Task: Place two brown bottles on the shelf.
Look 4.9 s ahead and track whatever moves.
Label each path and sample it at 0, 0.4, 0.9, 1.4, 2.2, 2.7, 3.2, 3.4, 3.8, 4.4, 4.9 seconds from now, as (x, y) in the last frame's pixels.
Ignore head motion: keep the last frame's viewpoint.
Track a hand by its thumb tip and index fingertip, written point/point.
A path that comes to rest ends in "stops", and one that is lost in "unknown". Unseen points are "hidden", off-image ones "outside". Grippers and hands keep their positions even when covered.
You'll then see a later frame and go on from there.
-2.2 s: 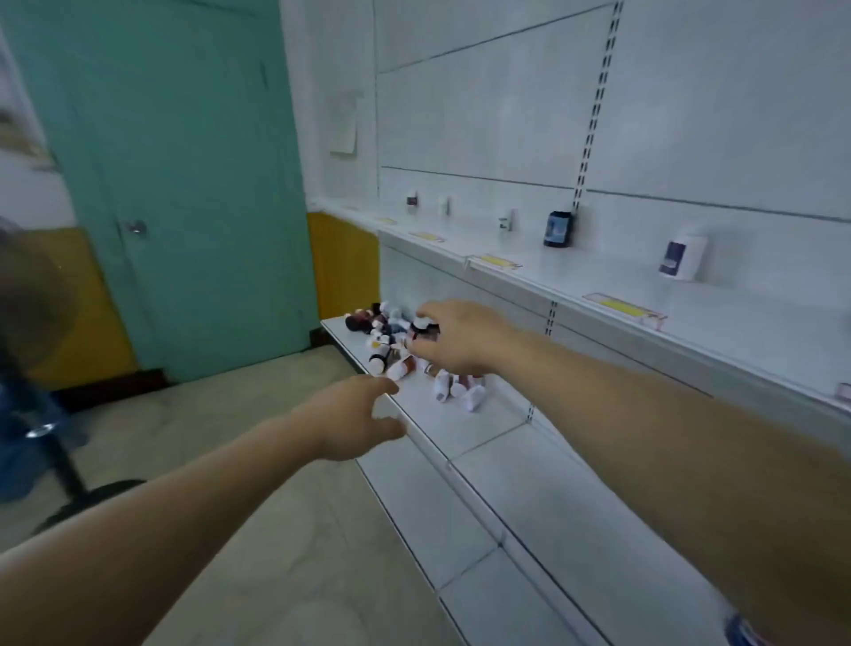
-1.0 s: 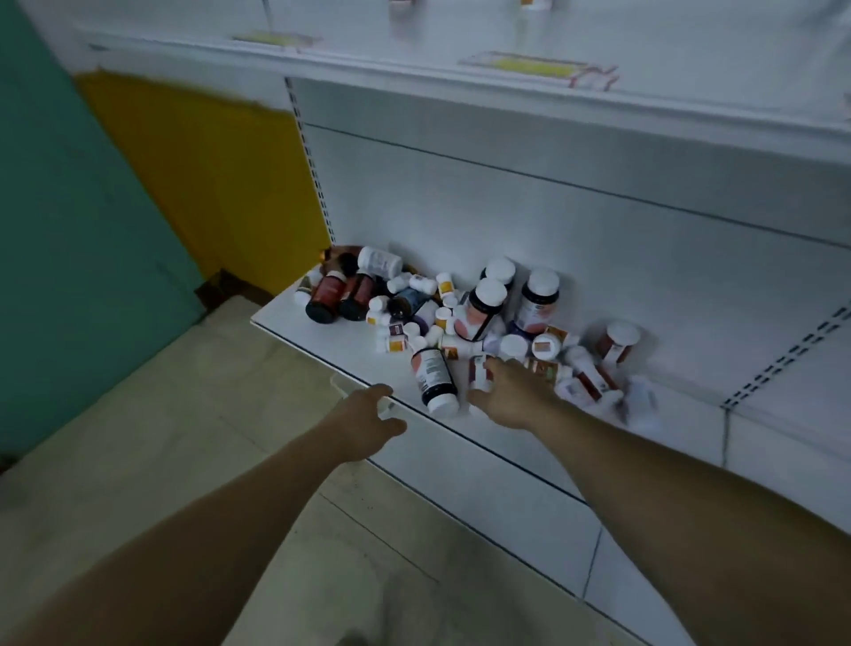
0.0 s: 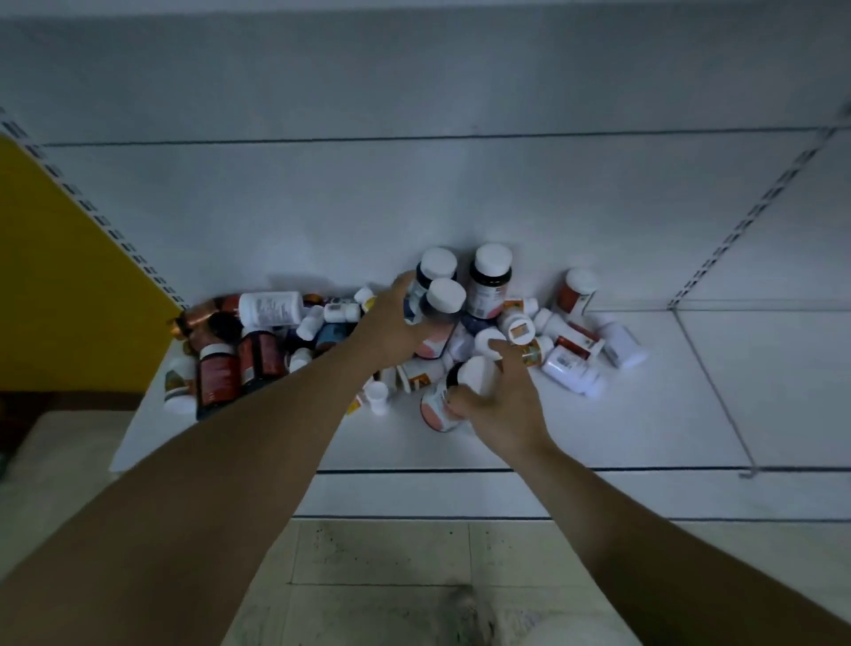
brown bottle with pink label and white cap: (437, 317) (432, 308) (303, 360) (367, 388) hidden hidden hidden hidden hidden hidden hidden
brown bottle with pink label and white cap: (455, 394) (505, 369) (484, 409) outside hidden hidden hidden hidden hidden hidden hidden
left hand: (438, 321)/(417, 270) (445, 311)/(424, 264) (190, 311)/(327, 319) unknown
right hand: (451, 390)/(472, 352) (516, 347)/(539, 322) (483, 350)/(482, 290) unknown

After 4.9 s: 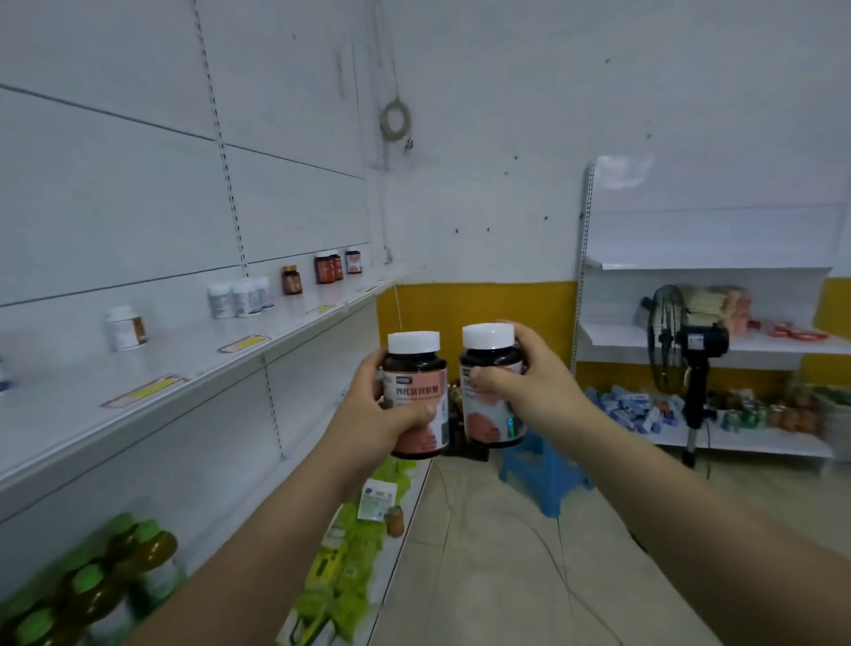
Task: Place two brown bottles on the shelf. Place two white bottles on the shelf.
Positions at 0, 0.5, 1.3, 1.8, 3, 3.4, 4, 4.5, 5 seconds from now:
brown bottle with pink label and white cap: (415, 394) (420, 302) (428, 258) (395, 253) (384, 251) (385, 251) (393, 243) hidden hidden
brown bottle with pink label and white cap: (492, 386) (463, 286) (443, 256) (398, 250) (364, 256) (362, 257) hidden hidden hidden
left hand: (431, 407)/(401, 343) (425, 309)/(411, 276) (429, 263)/(414, 249) (392, 259)/(379, 248) (371, 264)/(358, 252) (374, 260)/(352, 248) (381, 270)/(362, 259) (383, 315)/(361, 307) (295, 421)/(248, 428)
right hand: (468, 371)/(485, 324) (451, 280)/(459, 259) (437, 251)/(437, 242) (395, 245)/(393, 238) (366, 260)/(360, 251) (365, 255)/(354, 245) (364, 241)/(342, 235) (358, 281)/(327, 276) (246, 369)/(179, 374)

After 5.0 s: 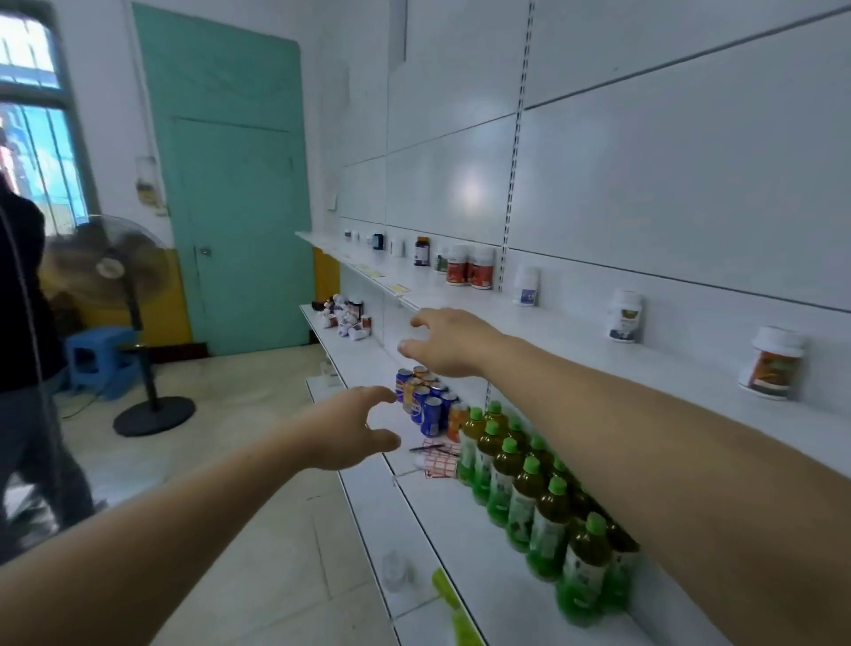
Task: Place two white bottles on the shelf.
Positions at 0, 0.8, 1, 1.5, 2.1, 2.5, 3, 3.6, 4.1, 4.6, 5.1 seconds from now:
white bottle with red label: hidden (329, 322) (329, 322) (329, 322) (329, 322) (329, 322) (328, 317) (298, 272) (282, 240) (290, 231) (290, 226)
small white bottle with blue and gold label: hidden hidden hidden hidden hidden (333, 305) (336, 313) (305, 269) (294, 244) (296, 233) (294, 227)
left hand: (403, 436)/(398, 389) (315, 356)/(321, 343) (318, 345)/(324, 336) (297, 317)/(301, 311) (295, 305)/(300, 303) (315, 311)/(319, 309) (325, 318)/(325, 316) (298, 264)/(304, 268) (279, 233)/(289, 240) (286, 232)/(296, 228) (283, 231)/(294, 219)
right hand: (398, 341)/(410, 315) (345, 331)/(360, 329) (340, 323)/(354, 321) (313, 303)/(324, 303) (313, 294)/(322, 297) (329, 304)/(337, 306) (336, 314)/(341, 310) (304, 267)/(306, 270) (292, 241)/(296, 245) (294, 231)/(298, 233) (292, 224)/(299, 225)

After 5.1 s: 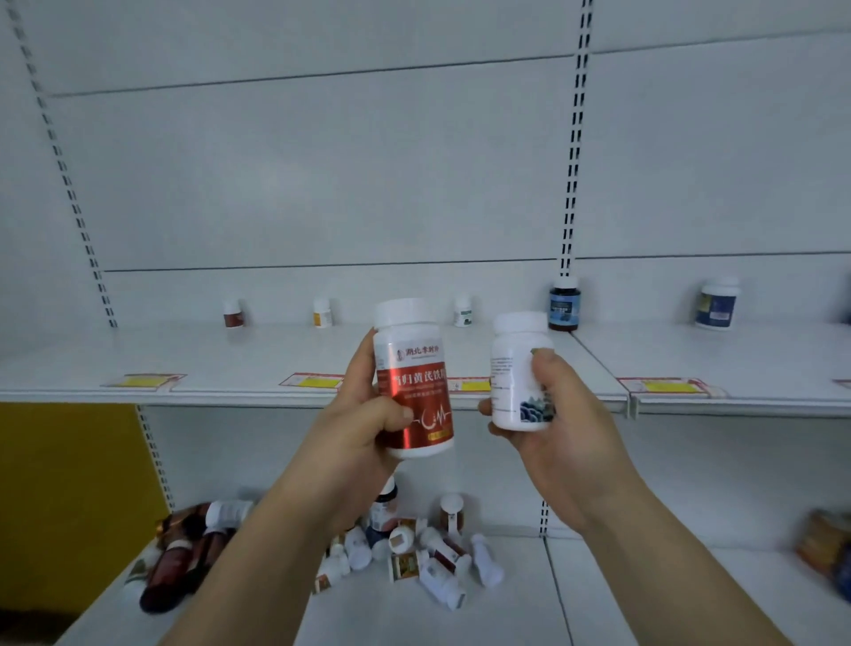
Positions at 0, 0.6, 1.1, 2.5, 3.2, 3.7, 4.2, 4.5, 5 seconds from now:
white bottle with red label: (412, 378) (614, 416) outside outside outside outside outside outside outside
small white bottle with blue and gold label: (523, 372) (759, 399) outside outside outside outside outside outside outside
left hand: (406, 434)/(419, 332) (637, 480)/(624, 364) outside outside outside outside outside outside outside
right hand: (532, 361)/(496, 353) (762, 390)/(735, 371) outside outside outside outside outside outside outside

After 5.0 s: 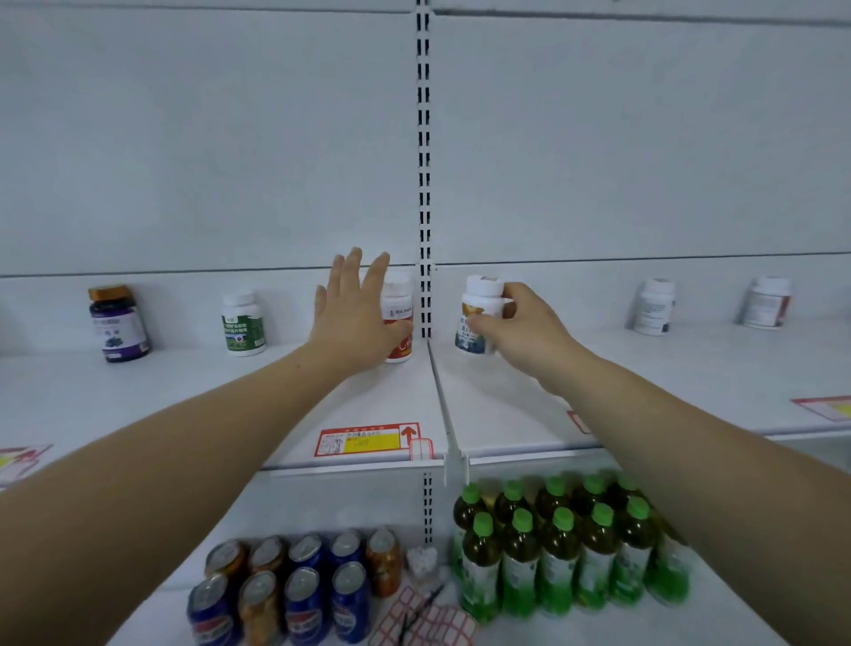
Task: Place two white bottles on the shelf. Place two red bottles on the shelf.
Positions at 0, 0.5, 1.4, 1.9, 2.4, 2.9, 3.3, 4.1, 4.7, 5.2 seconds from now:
small white bottle with blue and gold label: (480, 314) (675, 326) (695, 307) (686, 305) (701, 328) hidden hidden hidden hidden hidden
left hand: (408, 319)/(379, 248) (635, 372)/(599, 336) (697, 366)/(636, 344) (698, 367)/(639, 345) (625, 354)/(570, 320) outside outside outside outside outside
right hand: (469, 313)/(485, 288) (663, 327)/(669, 306) (691, 308)/(687, 273) (682, 309)/(675, 272) (628, 302)/(614, 259) outside outside outside outside outside

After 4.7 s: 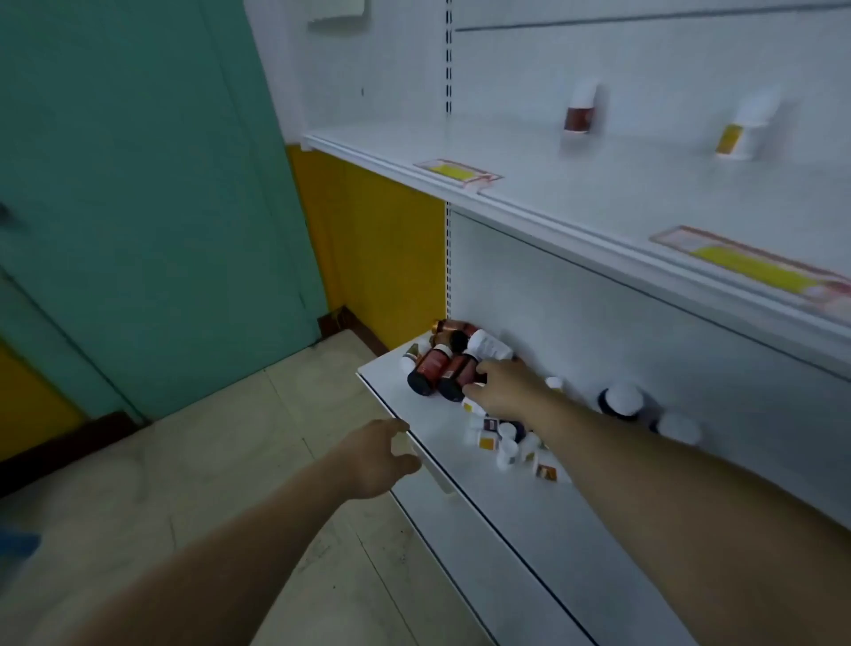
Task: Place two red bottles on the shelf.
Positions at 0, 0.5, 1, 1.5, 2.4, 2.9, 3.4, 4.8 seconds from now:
red Fe bottle with white cap: (429, 369) (429, 369) (429, 366) (424, 377) (433, 320) (536, 373) hidden hidden
red Fe bottle with white cap: (459, 374) (459, 374) (450, 389) (457, 383) (509, 371) (661, 528) hidden hidden
left hand: (421, 452)/(408, 418) (405, 371)/(408, 348) (426, 380)/(426, 365) (416, 377)/(413, 365) (404, 310)/(446, 303) (443, 372)/(538, 335) unknown
right hand: (465, 386)/(477, 387) (437, 375)/(453, 355) (428, 387)/(458, 377) (445, 372)/(472, 363) (482, 352)/(502, 338) (542, 509)/(660, 469) unknown

